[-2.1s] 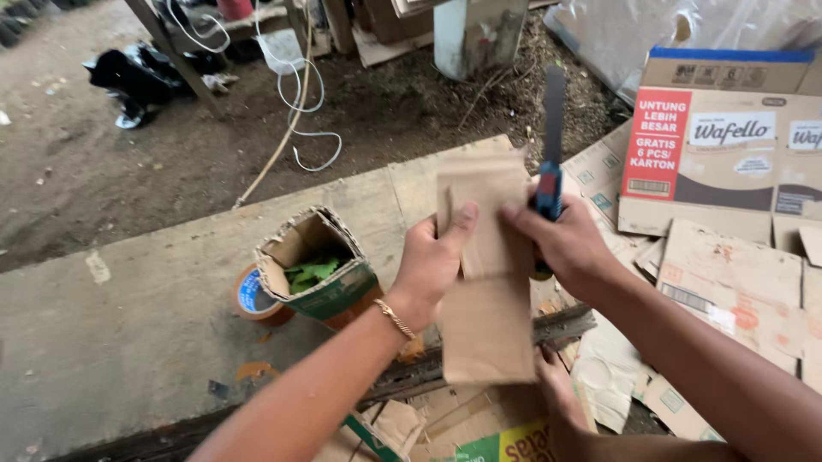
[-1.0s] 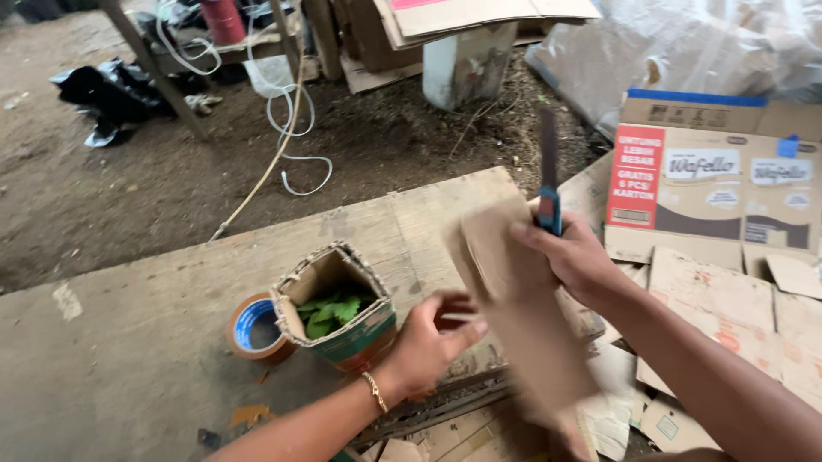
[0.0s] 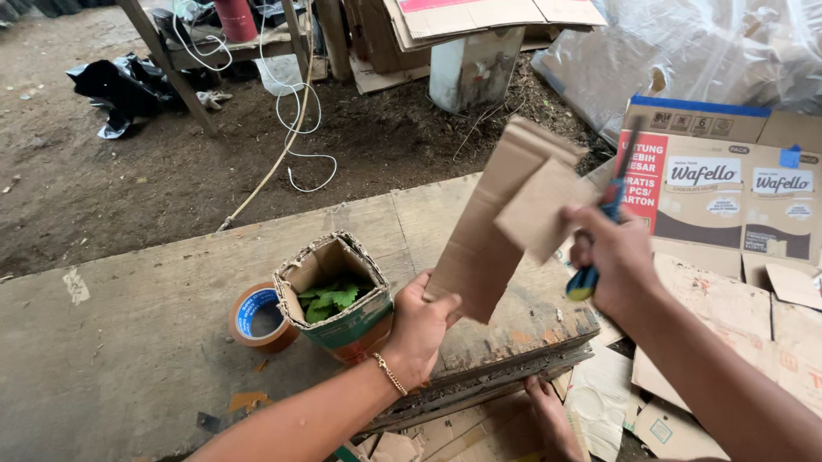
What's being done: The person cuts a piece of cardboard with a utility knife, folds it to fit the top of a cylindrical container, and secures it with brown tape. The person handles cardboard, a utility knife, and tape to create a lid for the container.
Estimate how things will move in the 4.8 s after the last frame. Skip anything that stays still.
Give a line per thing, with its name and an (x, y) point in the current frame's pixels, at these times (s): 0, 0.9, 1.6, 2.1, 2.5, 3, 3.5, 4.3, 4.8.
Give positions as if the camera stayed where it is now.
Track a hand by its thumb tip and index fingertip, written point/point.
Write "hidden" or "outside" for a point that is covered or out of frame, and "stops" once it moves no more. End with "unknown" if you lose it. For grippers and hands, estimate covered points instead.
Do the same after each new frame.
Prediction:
blue utility knife: (613, 203) (578, 224) (579, 227) (577, 229) (577, 229) (576, 231) (577, 230) (594, 235) (586, 231)
cardboard piece with green symbols: (498, 221) (525, 208) (523, 198) (517, 199) (519, 202) (522, 201) (522, 201) (539, 217) (528, 210)
small plain cardboard square: (545, 210) (489, 261) (490, 255) (497, 261) (496, 262) (496, 263) (497, 266) (518, 264) (507, 267)
left hand: (461, 292)/(454, 266) (464, 276)/(472, 255) (461, 271)/(468, 252) (491, 297)/(487, 276) (487, 295)/(486, 277) (485, 294)/(486, 276) (487, 295)/(490, 280) (509, 310)/(521, 308) (501, 311)/(509, 309)
right hand: (573, 211)/(582, 214) (518, 247)/(543, 219) (531, 239)/(538, 242) (541, 230)/(541, 243) (540, 231)/(541, 240) (539, 235)/(541, 239) (541, 234)/(545, 241) (559, 235)/(558, 241) (553, 236)/(554, 241)

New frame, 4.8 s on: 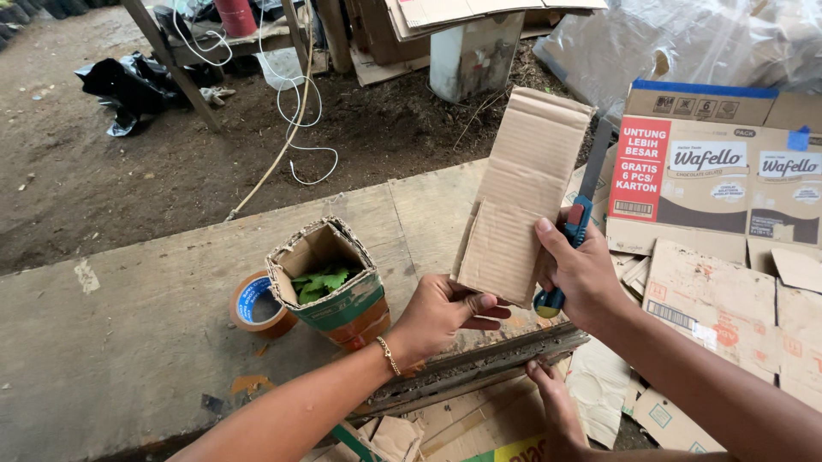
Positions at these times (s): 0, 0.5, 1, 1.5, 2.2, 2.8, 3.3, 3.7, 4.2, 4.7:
blue utility knife: (579, 216) (564, 227) (640, 228) (559, 257) (498, 239) (500, 271) (496, 271) (496, 270) (489, 250) (493, 268)
cardboard piece with green symbols: (521, 196) (510, 208) (513, 232) (505, 265) (514, 242) (503, 245) stops
small plain cardboard square: (501, 253) (493, 269) (481, 265) hidden hidden hidden hidden hidden hidden hidden
left hand: (494, 296)/(503, 295) (478, 268)/(478, 265) (471, 266)/(468, 263) (452, 267)/(452, 267) (457, 253)/(455, 254) (452, 250)/(452, 248) (450, 251)/(453, 250) (451, 253)/(452, 251) (449, 249)/(451, 248) (456, 251)/(451, 247)
right hand: (546, 222)/(547, 226) (529, 240)/(537, 240) (617, 228)/(625, 236) (550, 275)/(547, 274) (503, 257)/(507, 240) (499, 290)/(506, 282) (496, 289)/(503, 283) (494, 289)/(503, 285) (491, 264)/(502, 269) (494, 284)/(507, 287)

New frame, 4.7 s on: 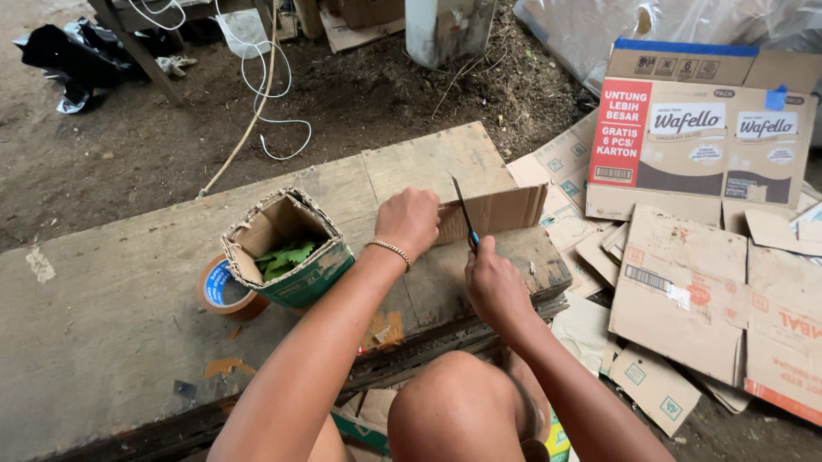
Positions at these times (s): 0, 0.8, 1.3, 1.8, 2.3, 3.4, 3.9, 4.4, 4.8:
blue utility knife: (471, 237) (472, 236) (473, 237) (467, 219) (469, 238) (479, 259) (464, 222) (468, 233) (471, 248)
left hand: (433, 221)/(428, 218) (427, 228)/(429, 212) (450, 201)/(451, 198) (453, 203)/(454, 200) (452, 201)/(451, 200) (464, 199)/(463, 199) stops
right hand: (472, 253)/(486, 255) (474, 256)/(487, 254) (473, 254)/(485, 255) (467, 233)/(479, 236) (471, 253)/(483, 258) (482, 278)/(497, 277) (465, 237)/(477, 237) (471, 247)/(481, 249) (474, 261)/(485, 265)

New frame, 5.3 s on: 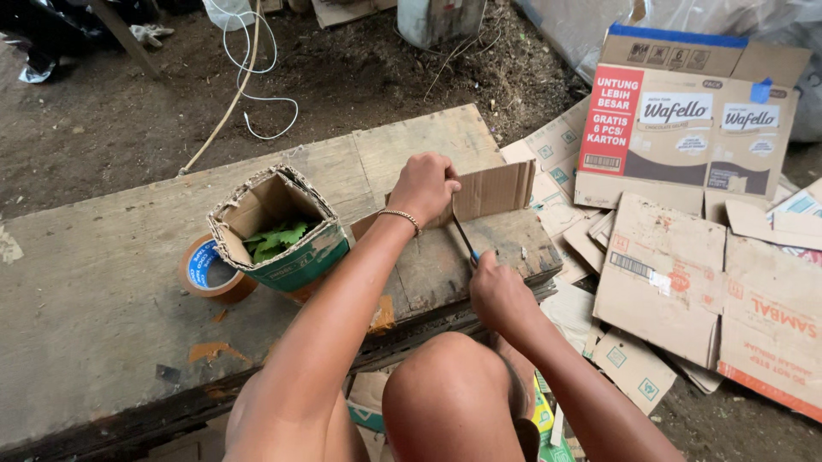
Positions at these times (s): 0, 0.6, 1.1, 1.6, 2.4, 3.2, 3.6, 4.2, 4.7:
blue utility knife: (471, 254) (506, 287) (573, 167) (415, 81) (372, 78) (358, 271) (362, 145) (338, 201) (388, 129)
cardboard piece with green symbols: (462, 196) (452, 182) (443, 170) (325, 160) (268, 98) (295, 220) (304, 214) (301, 219) (322, 135)
cardboard container with plant inside: (279, 235) (279, 235) (279, 235) (279, 235) (279, 235) (279, 235) (279, 235) (283, 262) (300, 259)
left hand: (458, 186)/(453, 181) (442, 176)/(437, 174) (443, 107)/(432, 99) (261, 96)/(249, 103) (193, 118)/(194, 132) (209, 260)/(265, 167) (247, 212)/(275, 171) (250, 198)/(273, 144) (322, 267)/(292, 176)
right hand: (482, 273)/(490, 272) (509, 302)/(514, 308) (530, 187)/(533, 173) (375, 130)/(375, 124) (316, 111)/(333, 106) (355, 276)/(326, 235) (340, 205)/(342, 179) (338, 265)/(325, 186) (348, 181)/(347, 143)

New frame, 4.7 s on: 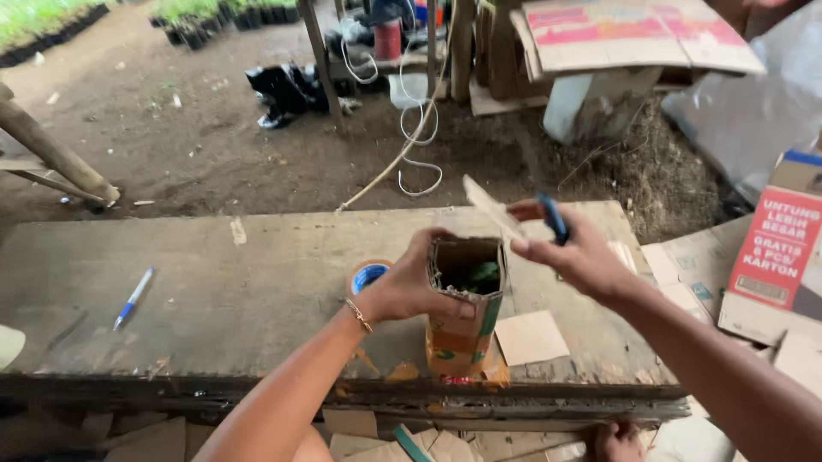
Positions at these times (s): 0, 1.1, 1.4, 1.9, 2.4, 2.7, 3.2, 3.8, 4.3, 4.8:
blue utility knife: (552, 218) (529, 346) (542, 349) (536, 325) (522, 293) (526, 267) (527, 318) (667, 217) (703, 303) (660, 344)
cardboard piece with green symbols: (495, 212) (491, 312) (494, 315) (493, 300) (487, 274) (489, 260) (485, 257) (563, 229) (628, 321) (590, 336)
cardboard container with plant inside: (462, 305) (476, 326) (480, 329) (479, 320) (476, 307) (477, 297) (475, 295) (482, 283) stops
left hand: (468, 318)/(458, 237) (491, 358)/(458, 270) (488, 366)/(462, 273) (491, 369)/(463, 252) (483, 326)/(460, 234) (499, 305)/(456, 215) (500, 297)/(454, 218) (472, 248)/(454, 193) (630, 295)/(625, 288) (591, 322)/(591, 317)
right hand: (511, 253)/(509, 221) (523, 377)/(503, 279) (528, 387)/(517, 289) (528, 359)/(516, 272) (518, 323)/(503, 245) (518, 300)/(503, 234) (518, 294)/(509, 273) (627, 221)/(618, 229) (673, 318)/(664, 323) (644, 356)/(661, 353)

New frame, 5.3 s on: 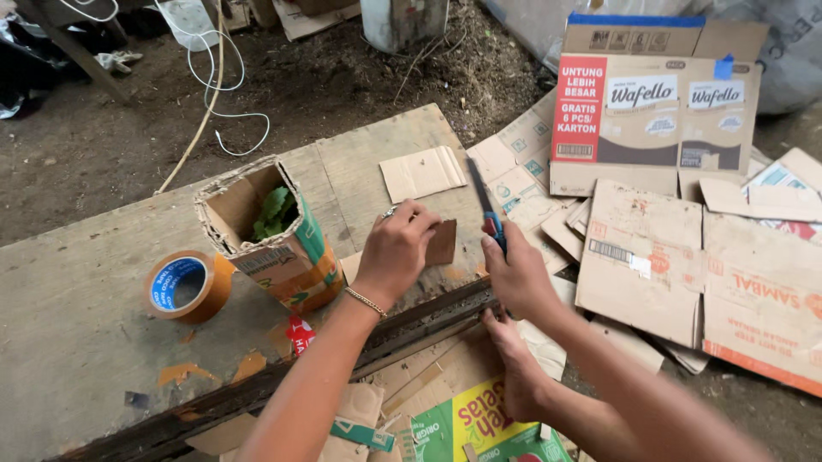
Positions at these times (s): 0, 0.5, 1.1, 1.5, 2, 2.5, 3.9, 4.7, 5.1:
blue utility knife: (492, 225) (460, 249) (460, 251) (458, 236) (462, 252) (464, 275) (460, 247) (463, 282) (467, 313)
left hand: (433, 234)/(437, 224) (424, 233)/(442, 220) (429, 233)/(445, 221) (440, 234)/(443, 226) (447, 230)/(443, 226) stops
right hand: (486, 238)/(490, 231) (459, 270)/(468, 254) (459, 274)/(467, 258) (455, 263)/(467, 254) (460, 277)/(473, 273) (465, 298)/(478, 296) (459, 274)/(471, 267) (460, 303)/(475, 303) (465, 330)/(477, 327)

